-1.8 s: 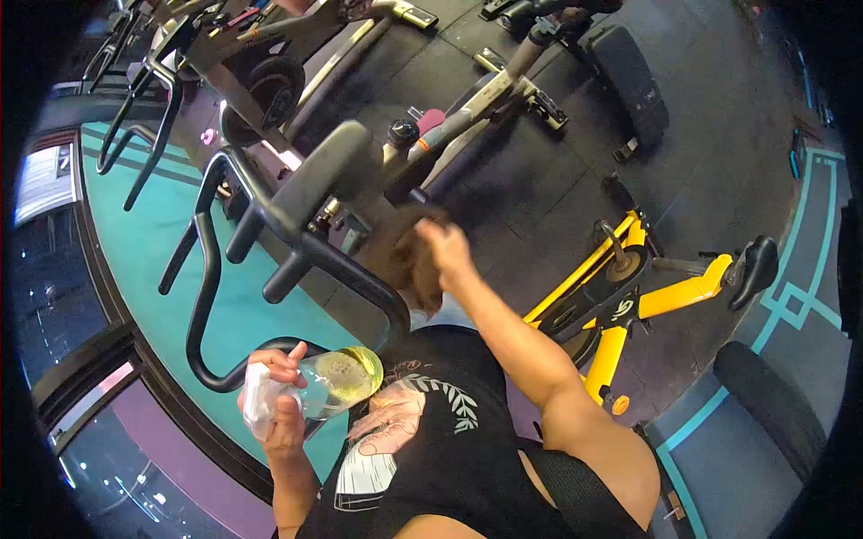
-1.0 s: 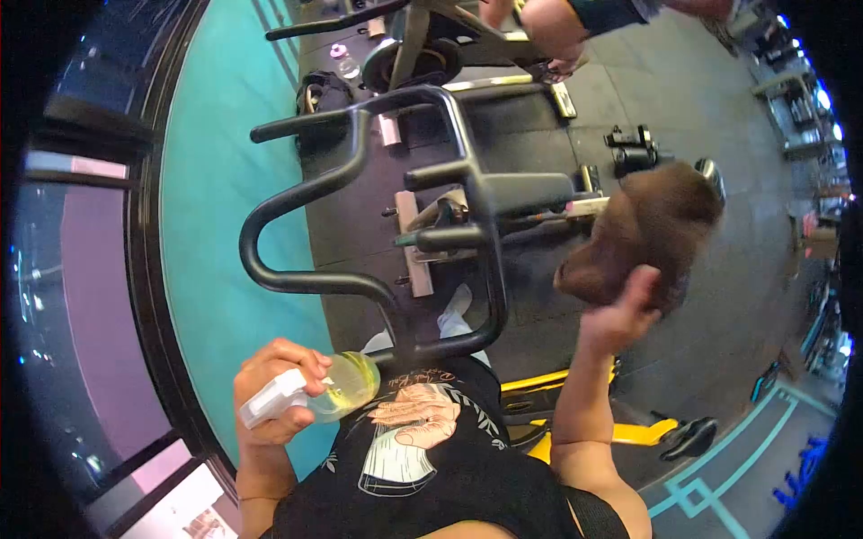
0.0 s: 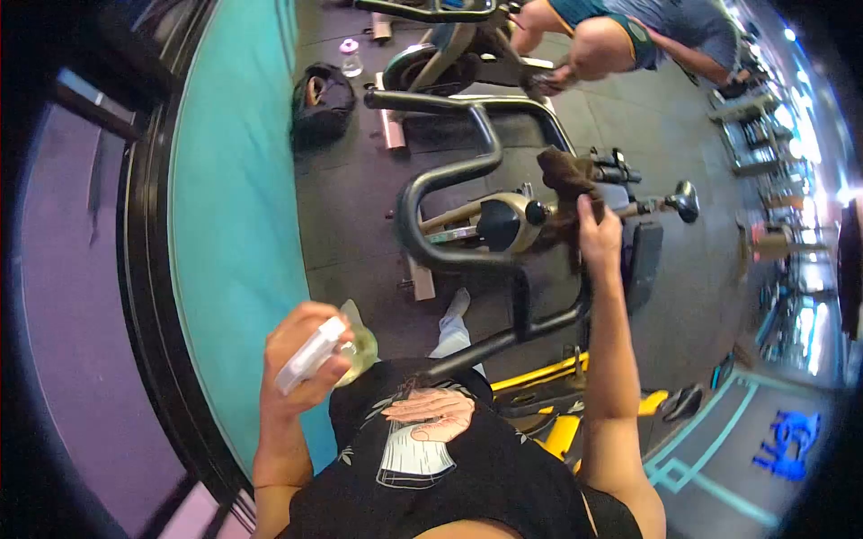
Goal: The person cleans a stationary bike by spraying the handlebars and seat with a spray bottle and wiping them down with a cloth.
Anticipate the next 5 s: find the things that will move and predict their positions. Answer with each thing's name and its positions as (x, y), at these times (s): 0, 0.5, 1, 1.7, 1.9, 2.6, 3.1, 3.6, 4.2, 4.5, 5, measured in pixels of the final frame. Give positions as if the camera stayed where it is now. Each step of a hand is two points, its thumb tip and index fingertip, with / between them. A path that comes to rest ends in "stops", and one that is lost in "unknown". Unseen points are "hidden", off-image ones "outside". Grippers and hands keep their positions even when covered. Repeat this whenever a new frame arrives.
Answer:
clear spray bottle with white trigger: (332, 353) (336, 245) (395, 163) (385, 147) (372, 160) (344, 162) (344, 125) (333, 107) (342, 108) (337, 130) (366, 127)
brown cloth: (569, 186) (538, 242) (514, 146) (513, 152) (509, 156) (425, 179) (481, 155) (451, 167) (444, 188) (483, 205) (417, 215)
left hand: (362, 357)/(352, 335) (383, 242)/(374, 227) (448, 151)/(441, 154) (410, 155)/(405, 154) (391, 172)/(394, 171) (362, 175)/(377, 169) (356, 136)/(373, 132) (335, 121)/(351, 120) (343, 125)/(359, 118) (339, 149)/(352, 140) (380, 146)/(384, 145)
right hand: (575, 198)/(580, 194) (579, 247)/(564, 243) (522, 115)/(510, 126) (511, 127)/(510, 143) (510, 135)/(510, 153) (387, 213)/(414, 180) (470, 166)/(507, 142) (421, 186)/(478, 160) (434, 192)/(478, 207) (521, 184)/(508, 203) (389, 268)/(413, 234)

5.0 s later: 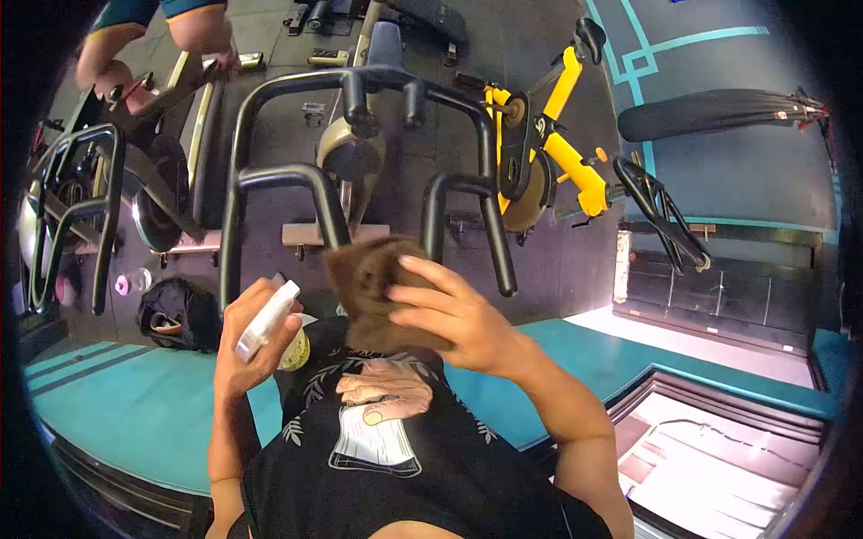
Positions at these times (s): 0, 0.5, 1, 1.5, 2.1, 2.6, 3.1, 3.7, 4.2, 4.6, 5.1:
clear spray bottle with white trigger: (278, 331) (243, 346) (216, 363) (193, 346) (156, 363) (184, 325) (193, 338) (174, 366) (158, 354) (162, 351) (149, 326)
brown cloth: (380, 290) (396, 232) (439, 189) (378, 276) (243, 191) (244, 269) (223, 269) (237, 274) (218, 301) (219, 288) (222, 280)
left hand: (303, 320)/(294, 309) (270, 339)/(262, 328) (240, 362)/(233, 346) (215, 351)/(212, 333) (171, 359)/(168, 345) (201, 317)/(194, 313) (209, 339)/(205, 327) (194, 369)/(189, 357) (171, 350)/(175, 343) (172, 343)/(176, 336) (160, 315)/(165, 310)
right hand: (427, 324)/(406, 303) (399, 250)/(410, 236) (430, 163)/(442, 169) (367, 283)/(371, 267) (216, 210)/(226, 191) (260, 216)/(237, 217) (229, 235)/(225, 219) (216, 271)/(232, 258) (221, 256)/(208, 265) (211, 279)/(211, 270) (214, 241)/(214, 248)

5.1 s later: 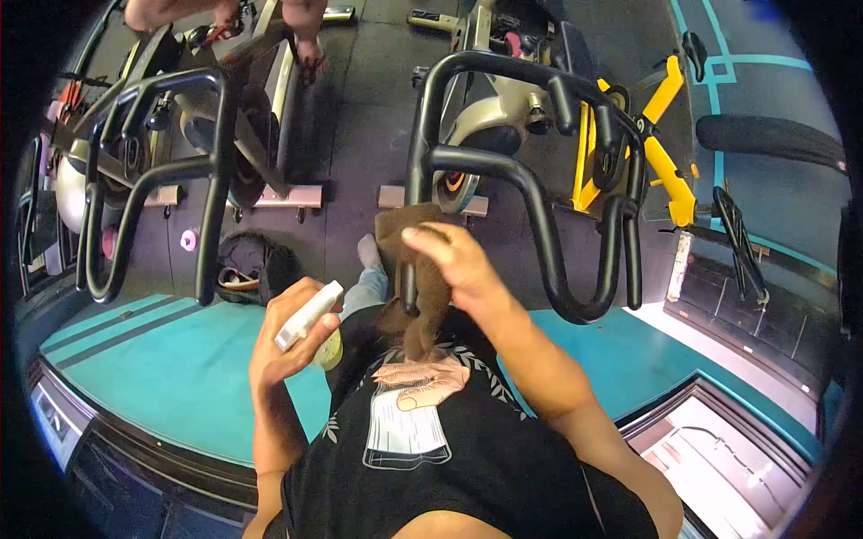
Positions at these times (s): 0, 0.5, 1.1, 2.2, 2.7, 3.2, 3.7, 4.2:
clear spray bottle with white trigger: (317, 329) (323, 341) (317, 339) (304, 328) (337, 318) (340, 326) (326, 348) (331, 341)
brown cloth: (411, 274) (438, 252) (427, 140) (485, 46) (425, 140) (414, 151) (424, 143) (475, 228)
left hand: (341, 318)/(335, 308) (344, 330)/(340, 322) (342, 329)/(336, 318) (329, 323)/(323, 313) (363, 313)/(357, 299) (366, 324)/(363, 311) (353, 344)/(348, 330) (359, 339)/(352, 324)
right hand: (407, 231)/(394, 234) (456, 200)/(413, 206) (399, 135)/(443, 87) (460, 26)/(486, 28) (397, 161)/(414, 145) (387, 161)/(404, 139) (386, 128)/(407, 111) (475, 201)/(478, 185)

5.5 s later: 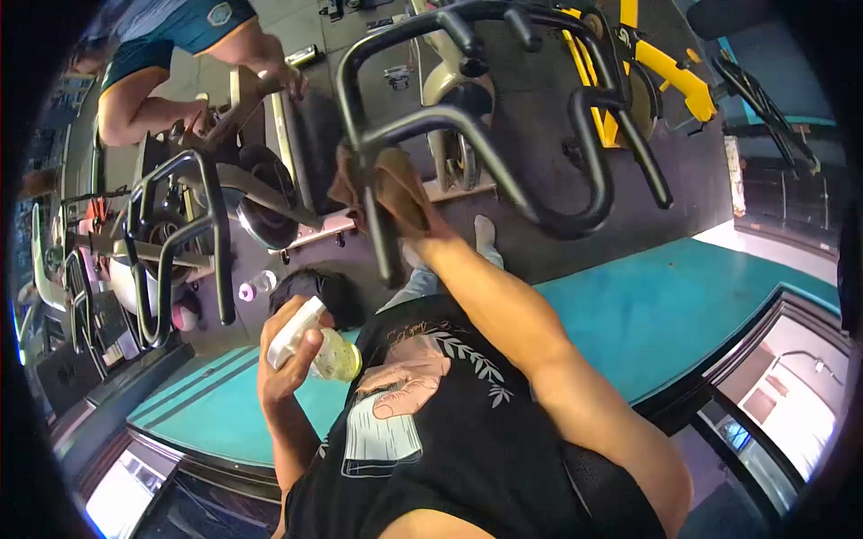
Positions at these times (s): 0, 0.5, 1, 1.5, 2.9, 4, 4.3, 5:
clear spray bottle with white trigger: (316, 344) (274, 321) (270, 315) (276, 295) (294, 308) (292, 316) (290, 302) (466, 307)
brown cloth: (383, 189) (428, 304) (405, 122) (596, 123) (380, 170) (359, 229) (626, 207) (675, 88)
left hand: (321, 330)/(324, 323) (279, 310)/(290, 303) (277, 308)/(286, 296) (288, 286)/(292, 278) (300, 295)/(303, 291) (299, 302)/(300, 295) (302, 293)/(309, 278) (438, 306)/(410, 281)
right hand: (378, 175)/(369, 167) (424, 247)/(412, 270) (361, 146)/(372, 119) (674, 81)/(642, 77) (383, 160)/(406, 150) (368, 277)/(375, 257) (677, 145)/(646, 142) (701, 65)/(680, 74)

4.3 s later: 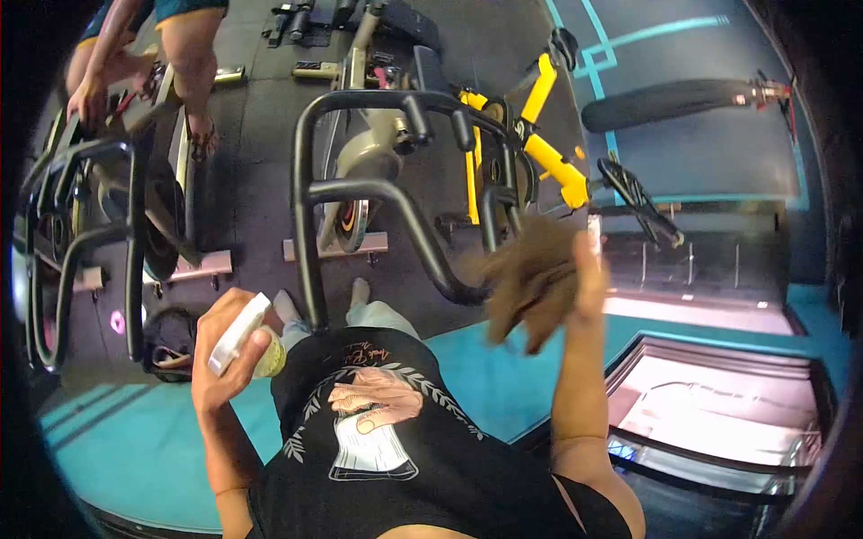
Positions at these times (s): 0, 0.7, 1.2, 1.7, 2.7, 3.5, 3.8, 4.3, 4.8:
clear spray bottle with white trigger: (254, 344) (448, 346) (457, 287) (433, 312) (398, 322) (492, 332) (527, 332) (610, 149) (520, 47)
brown cloth: (529, 280) (568, 191) (555, 198) (444, 102) (446, 120) (440, 125) (448, 131) (515, 154) (551, 67)
left hand: (277, 335)/(269, 320) (459, 341)/(406, 328) (484, 282)/(425, 279) (462, 303)/(416, 301) (412, 306)/(401, 306) (488, 315)/(482, 323) (532, 316)/(514, 320) (639, 147)/(594, 159) (522, 27)/(506, 33)
right hand: (573, 242)/(547, 236) (595, 176)/(573, 180) (589, 170)/(565, 176) (442, 131)/(440, 128) (449, 155)/(448, 138) (436, 153)/(433, 128) (443, 148)/(437, 126) (516, 153)/(489, 144) (552, 57)/(541, 57)

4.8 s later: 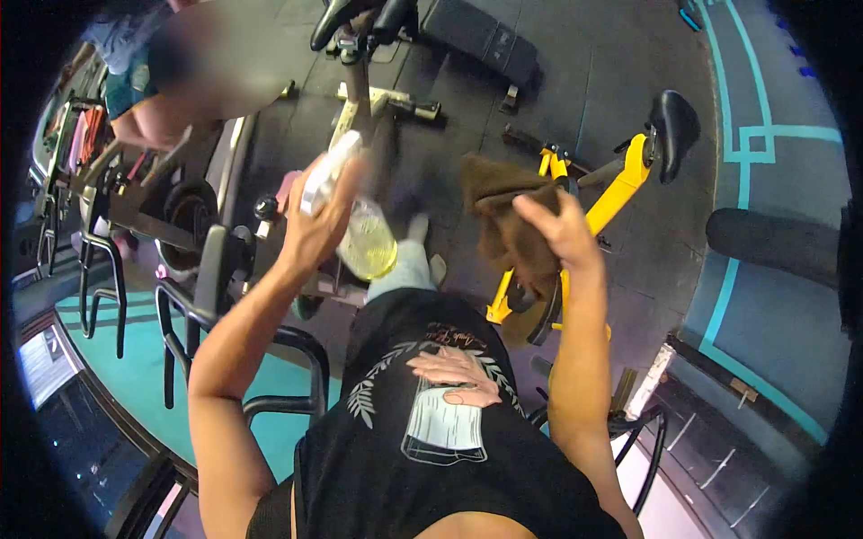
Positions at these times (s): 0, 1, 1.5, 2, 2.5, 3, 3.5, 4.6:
clear spray bottle with white trigger: (351, 213) (367, 5) outside (382, 13) outside (461, 3) outside outside
brown cloth: (512, 222) outside outside outside (328, 48) outside (317, 16) (336, 8)
left hand: (355, 162)/(360, 161) outside/(361, 2) outside (347, 13)/(355, 24) outside/(390, 7) outside/(439, 7) outside outside
right hand: (516, 199)/(511, 187) outside outside outside/(318, 6) (340, 42)/(332, 51) (351, 5)/(324, 9) (299, 16)/(314, 24) (369, 3)/(338, 21)

